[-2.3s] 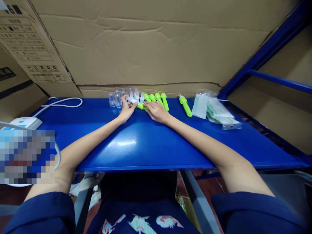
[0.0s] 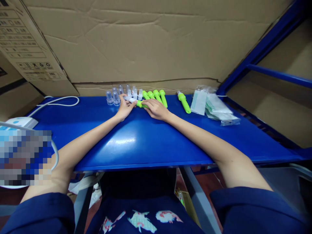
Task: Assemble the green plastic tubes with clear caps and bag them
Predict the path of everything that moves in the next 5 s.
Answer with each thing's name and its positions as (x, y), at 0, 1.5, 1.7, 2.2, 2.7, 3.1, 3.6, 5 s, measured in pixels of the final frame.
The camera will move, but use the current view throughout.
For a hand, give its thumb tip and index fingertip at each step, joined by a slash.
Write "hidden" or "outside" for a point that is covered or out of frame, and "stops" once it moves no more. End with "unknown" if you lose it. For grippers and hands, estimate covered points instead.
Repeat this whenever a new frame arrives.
left hand: (138, 100)/(128, 97) (138, 100)/(130, 97) (137, 101)/(133, 98) (141, 106)/(133, 99) (141, 106)/(136, 99) (140, 108)/(136, 97) (139, 107)/(136, 95) (136, 105)/(139, 100)
right hand: (144, 109)/(140, 105) (145, 108)/(141, 102) (145, 108)/(141, 101) (144, 108)/(140, 101) (144, 108)/(137, 101) (146, 109)/(135, 100) (149, 109)/(137, 101) (150, 109)/(135, 105)

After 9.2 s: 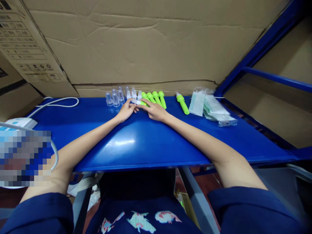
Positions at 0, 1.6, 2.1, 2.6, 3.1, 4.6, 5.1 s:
green plastic tube: (144, 104) (153, 102) (150, 102) (143, 107) (143, 107) (171, 107) (173, 108)
clear cap with white base: (136, 101) (136, 101) (138, 101) (137, 104) (135, 105) (167, 95) (168, 97)
left hand: (135, 105)/(136, 101) (78, 134)/(75, 120) (138, 111)/(139, 95) (137, 108)/(137, 101) (138, 110)/(137, 100) (137, 110)/(141, 107) (134, 108)/(136, 105)
right hand: (150, 110)/(137, 106) (148, 110)/(135, 106) (147, 110)/(135, 106) (145, 109)/(135, 102) (142, 109)/(142, 96) (167, 99)/(169, 97) (169, 99)/(171, 97)

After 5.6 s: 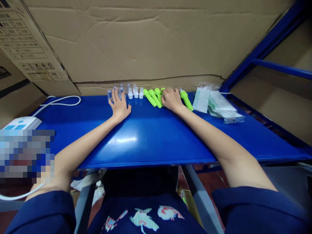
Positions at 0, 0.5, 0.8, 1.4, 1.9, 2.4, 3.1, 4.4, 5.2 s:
green plastic tube: (164, 95) (164, 95) (164, 95) (166, 98) (157, 94) (139, 108) stops
clear cap with white base: (130, 92) (130, 93) (130, 94) (130, 95) (128, 98) (125, 97) (127, 98) stops
left hand: (129, 107)/(125, 92) (133, 103)/(134, 88) (134, 96)/(135, 87) (136, 103)/(134, 101) (129, 96)/(127, 91) (124, 93)/(122, 92) (126, 94)/(123, 94) (132, 97)/(129, 99) (132, 97)/(129, 99)
right hand: (163, 95)/(162, 94) (164, 95)/(164, 95) (164, 94)/(164, 95) (163, 98)/(165, 92) (155, 95)/(156, 86) (140, 111)/(137, 102) (141, 108)/(138, 100) (139, 110)/(137, 105) (140, 109)/(137, 104)

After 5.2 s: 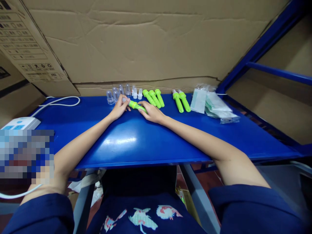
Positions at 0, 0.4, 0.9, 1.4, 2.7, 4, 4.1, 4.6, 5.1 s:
green plastic tube: (138, 107) (140, 107) (140, 107) (140, 108) (146, 103) (147, 102) (146, 103) (147, 111) (152, 118)
clear cap with white base: (126, 100) (127, 101) (128, 101) (128, 102) (142, 85) (141, 88) (139, 90) (136, 95) (141, 102)
left hand: (131, 98)/(128, 100) (135, 103)/(128, 100) (134, 102)/(128, 100) (134, 102)/(128, 100) (149, 91)/(144, 79) (148, 93)/(142, 82) (146, 94)/(140, 83) (142, 96)/(136, 87) (141, 98)/(142, 97)
right hand: (138, 110)/(136, 105) (140, 111)/(136, 104) (139, 111)/(136, 104) (140, 112)/(137, 104) (141, 109)/(143, 96) (143, 107)/(145, 96) (143, 107)/(145, 95) (145, 100)/(142, 100) (141, 105)/(139, 96)

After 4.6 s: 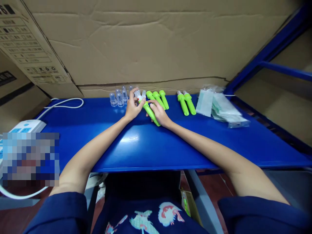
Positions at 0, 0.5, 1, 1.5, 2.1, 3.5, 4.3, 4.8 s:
green plastic tube: (151, 114) (156, 121) stops
clear cap with white base: (139, 97) (145, 104) (147, 103) (147, 103) stops
left hand: (146, 99)/(139, 89) (145, 100)/(146, 99) (147, 100)/(147, 96) (147, 100)/(149, 97) (148, 100)/(149, 96) (148, 100)/(149, 99) (143, 95)/(148, 100) (139, 90)/(148, 99)
right hand: (149, 103)/(146, 102) (145, 108)/(143, 98) (146, 107)/(147, 101) (146, 106)/(150, 106) (147, 106)/(149, 105) (148, 104)/(148, 108) stops

